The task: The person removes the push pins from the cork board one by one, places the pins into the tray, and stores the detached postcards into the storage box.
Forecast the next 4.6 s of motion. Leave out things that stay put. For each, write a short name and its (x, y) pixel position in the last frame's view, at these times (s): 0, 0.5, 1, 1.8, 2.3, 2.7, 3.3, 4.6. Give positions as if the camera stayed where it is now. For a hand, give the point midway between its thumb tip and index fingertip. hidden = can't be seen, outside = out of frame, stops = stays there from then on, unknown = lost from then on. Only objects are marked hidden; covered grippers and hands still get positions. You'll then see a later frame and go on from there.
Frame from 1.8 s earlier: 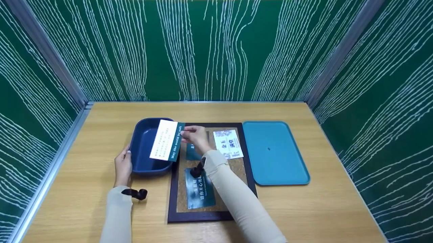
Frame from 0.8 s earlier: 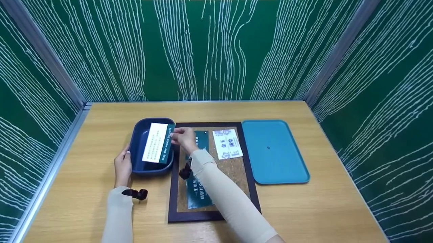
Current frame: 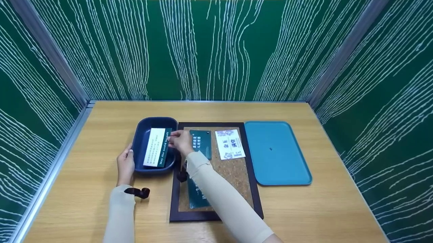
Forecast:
white and green postcard: (158, 147) (158, 150) (158, 150) (157, 151) (155, 154) stops
right hand: (178, 136) (176, 139) (177, 139) (177, 139) (177, 142) (177, 141) (173, 143) (177, 140)

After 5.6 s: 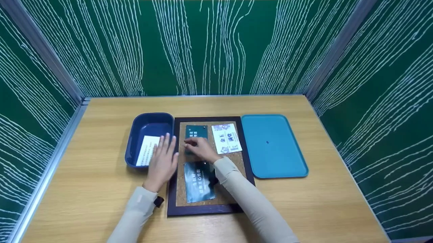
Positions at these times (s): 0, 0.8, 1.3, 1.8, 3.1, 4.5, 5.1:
left hand: (185, 143) (206, 164) (210, 174) (213, 178) (212, 180) unknown
right hand: (193, 142) (205, 149) (210, 155) (214, 158) (214, 162) stops

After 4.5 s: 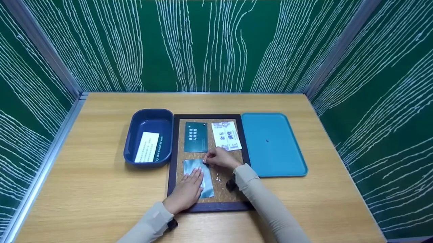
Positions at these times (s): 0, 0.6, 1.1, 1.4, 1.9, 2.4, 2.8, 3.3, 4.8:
small metal push pin: (204, 161) (204, 162) (204, 161) (204, 161) (204, 162) (204, 161) (205, 161) (205, 160) (217, 154)
right hand: (213, 160) (213, 160) (214, 160) (214, 160) (214, 160) (214, 160) (214, 159) (214, 158) (227, 152)

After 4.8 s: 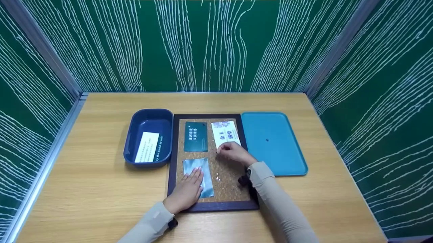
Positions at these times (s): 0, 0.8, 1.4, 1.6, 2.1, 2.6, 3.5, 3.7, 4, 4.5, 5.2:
small metal push pin: (217, 154) (228, 151) (238, 148) (241, 148) (247, 146) (252, 144) (262, 144) (263, 144) (265, 143) stops
right hand: (226, 151) (238, 149) (248, 146) (251, 146) (257, 144) (262, 142) (271, 142) (272, 143) (275, 142) stops

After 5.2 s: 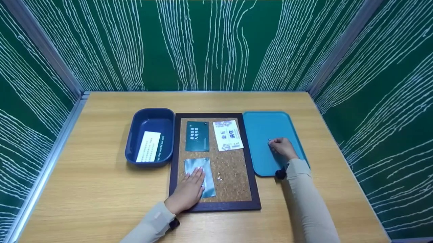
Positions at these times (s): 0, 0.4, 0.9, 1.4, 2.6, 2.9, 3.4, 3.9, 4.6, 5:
right hand: (279, 143) (278, 143) (279, 143) (279, 142) (269, 134) (263, 133) (251, 137) (239, 145) (227, 154) (223, 157)

